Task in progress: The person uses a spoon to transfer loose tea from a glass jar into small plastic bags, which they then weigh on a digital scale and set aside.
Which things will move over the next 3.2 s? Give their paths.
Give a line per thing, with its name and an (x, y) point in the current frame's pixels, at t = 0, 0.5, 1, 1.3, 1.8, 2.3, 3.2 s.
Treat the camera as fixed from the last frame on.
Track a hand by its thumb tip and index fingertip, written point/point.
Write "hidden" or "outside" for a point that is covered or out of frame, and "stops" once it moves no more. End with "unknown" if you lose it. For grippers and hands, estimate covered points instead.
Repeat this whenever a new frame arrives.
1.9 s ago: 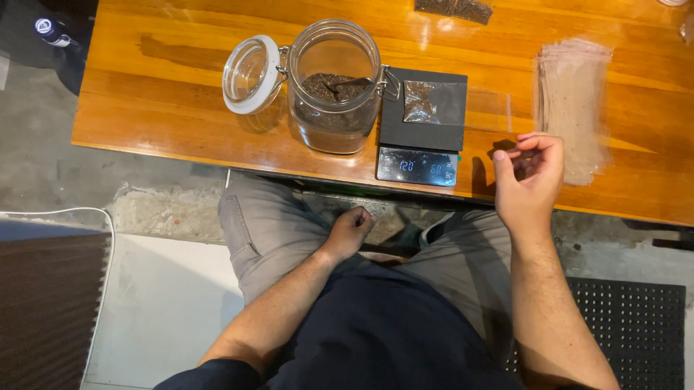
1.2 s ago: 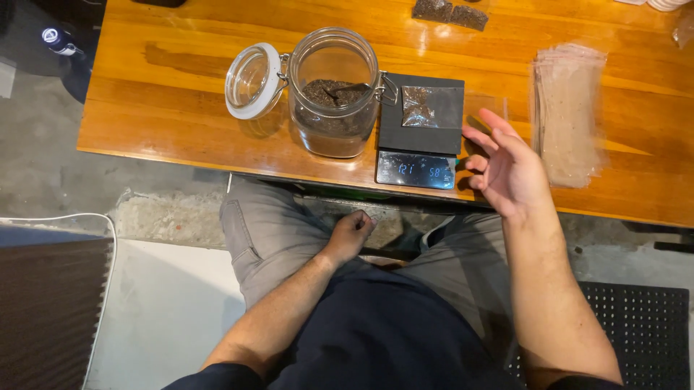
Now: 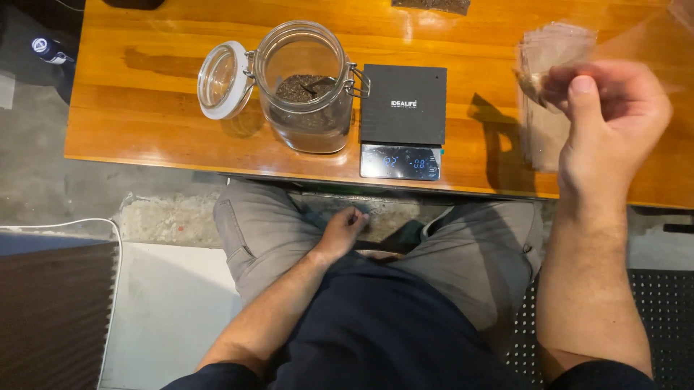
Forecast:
clear plastic bag of tea: (591, 65) (563, 86) (547, 90) (517, 119) (512, 109) (545, 82) (428, 180)
left hand: (366, 215)/(359, 225) (367, 216)/(360, 226) (367, 215)/(360, 226) (367, 216)/(359, 226) (367, 216)/(360, 226) (367, 216)/(360, 226) (410, 233)/(414, 210)
right hand: (571, 76)/(576, 77) (548, 99)/(542, 93) (554, 107)/(554, 97) (526, 121)/(523, 121) (521, 121)/(524, 109) (555, 105)/(554, 99) (434, 189)/(432, 183)

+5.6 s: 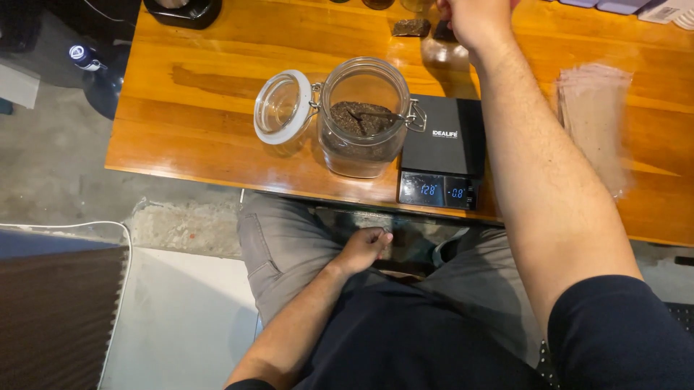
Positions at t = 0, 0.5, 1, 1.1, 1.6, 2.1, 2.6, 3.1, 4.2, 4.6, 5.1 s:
clear plastic bag of tea: hidden hidden hidden hidden hidden (594, 136) (647, 137) (415, 230) (418, 246) (419, 239) (380, 226)
left hand: (390, 235)/(384, 248) (390, 238)/(385, 251) (390, 236)/(380, 249) (391, 235)/(379, 248) (386, 239)/(387, 241) (386, 232)/(374, 250) (385, 239)/(389, 248) (412, 233)/(416, 214) (420, 257)/(423, 257) (393, 265)/(394, 239) (397, 222)/(405, 217)

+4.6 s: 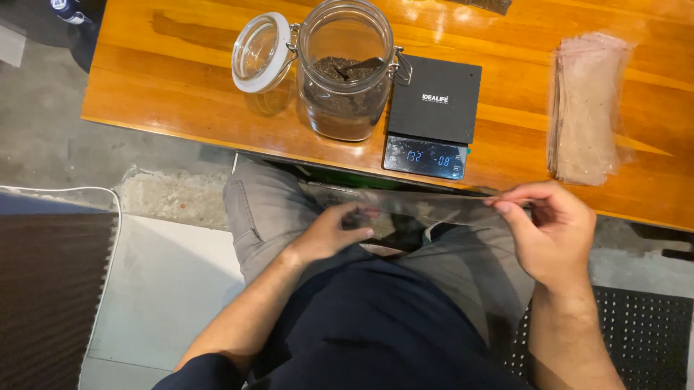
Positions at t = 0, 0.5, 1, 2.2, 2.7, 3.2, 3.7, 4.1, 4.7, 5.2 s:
clear plastic bag of tea: (401, 206) (362, 191) (371, 190) (336, 194) (320, 192) (315, 188) (319, 183) (326, 173) (325, 145) (326, 141)
long metal spoon: (363, 66) (363, 66) (363, 66) (363, 66) (352, 44) (344, 45) (383, 28) (416, 18) outside (425, 15)
left hand: (374, 233)/(378, 208) (378, 185)/(387, 181) (382, 186)/(383, 181) (353, 202)/(350, 187) (342, 207)/(338, 188) (338, 203)/(333, 183) (345, 200)/(338, 181) (345, 193)/(346, 174) (338, 166)/(350, 148) (337, 158)/(351, 138)
right hand: (496, 201)/(503, 203) (409, 231)/(413, 226) (392, 236)/(391, 232) (371, 89)/(368, 58) (331, 47)/(340, 47) (329, 24)/(352, 38) outside outside outside outside

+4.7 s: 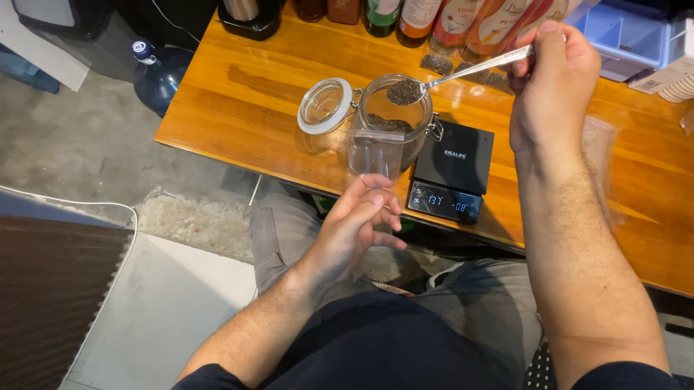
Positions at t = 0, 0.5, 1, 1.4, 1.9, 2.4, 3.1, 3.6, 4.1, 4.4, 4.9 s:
clear plastic bag of tea: (372, 182) (372, 179) (363, 188) (367, 183) (369, 187) (377, 188) (325, 172) (351, 181) (366, 184) (364, 187) (330, 175)
long metal spoon: (472, 70) (456, 92) (465, 81) (465, 89) (448, 113) (451, 117) (410, 105) (452, 92) (458, 88) (433, 112) (423, 105)
left hand: (382, 199)/(391, 187) (382, 193)/(392, 179) (378, 196)/(376, 202) (378, 199)/(369, 199) (381, 206)/(372, 197) (388, 213)/(386, 189) (340, 187)/(328, 170) (363, 194)/(358, 175) (375, 196)/(371, 177) (375, 195)/(371, 176) (353, 193)/(335, 171)
right hand: (545, 29)/(531, 43) (519, 52)/(506, 62) (530, 48)/(516, 62) (536, 46)/(521, 62) (507, 64)/(489, 83) (512, 64)/(491, 85) (429, 69)/(416, 91) (509, 57)/(493, 70) (523, 45)/(508, 58) (482, 59)/(464, 82) (448, 72)/(435, 86)

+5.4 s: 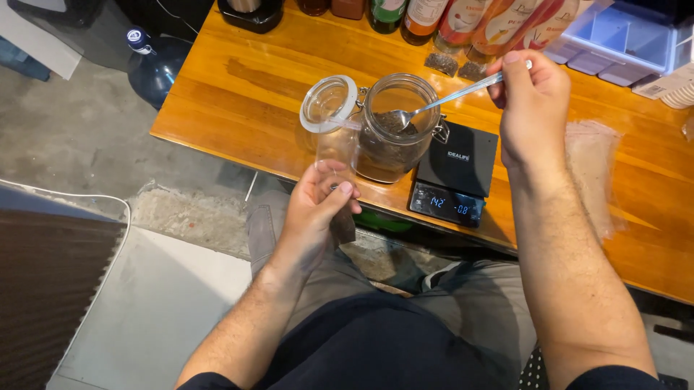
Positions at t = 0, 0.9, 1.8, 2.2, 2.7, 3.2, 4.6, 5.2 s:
clear plastic bag of tea: (337, 179) (365, 186) (422, 200) (480, 232) (473, 222) (460, 253) (577, 206) (620, 183)
long metal spoon: (453, 95) (446, 103) (405, 96) stops
left hand: (349, 185)/(345, 169) (376, 195)/(371, 178) (428, 230)/(431, 208) (467, 266)/(489, 264) (474, 273)/(475, 248) (476, 275)/(475, 244) (431, 260)/(434, 270) (390, 254)/(391, 254)
right hand: (508, 58)/(489, 72) (508, 56)/(488, 74) (441, 200)/(442, 198) (525, 222)/(534, 227) (521, 233)/(518, 215) (488, 254)/(489, 257) (564, 218)/(551, 197) (640, 177)/(640, 159)

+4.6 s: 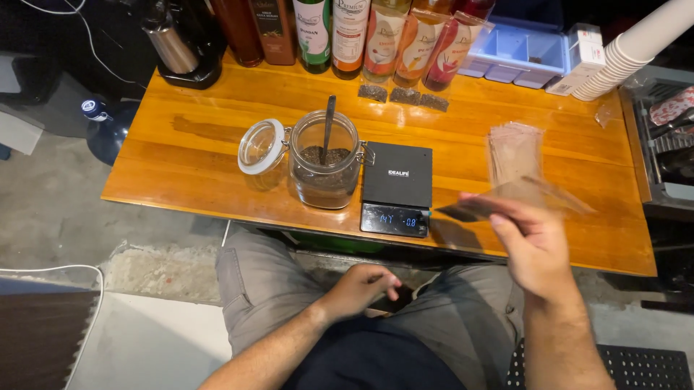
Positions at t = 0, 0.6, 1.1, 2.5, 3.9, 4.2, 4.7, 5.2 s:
clear plastic bag of tea: (504, 203) (536, 176) (519, 170) (424, 175) (424, 175) (424, 175) (424, 175) (432, 203)
left hand: (394, 275)/(399, 285) (363, 276)/(364, 275) (364, 281)/(366, 275) (355, 293)/(352, 268) (225, 342)/(233, 342) (262, 294)/(241, 272) (302, 263)/(299, 271) (329, 274)/(320, 250)
right hand: (488, 216)/(475, 199) (544, 169)/(542, 153) (516, 169)/(512, 154) (363, 288)/(352, 265) unknown

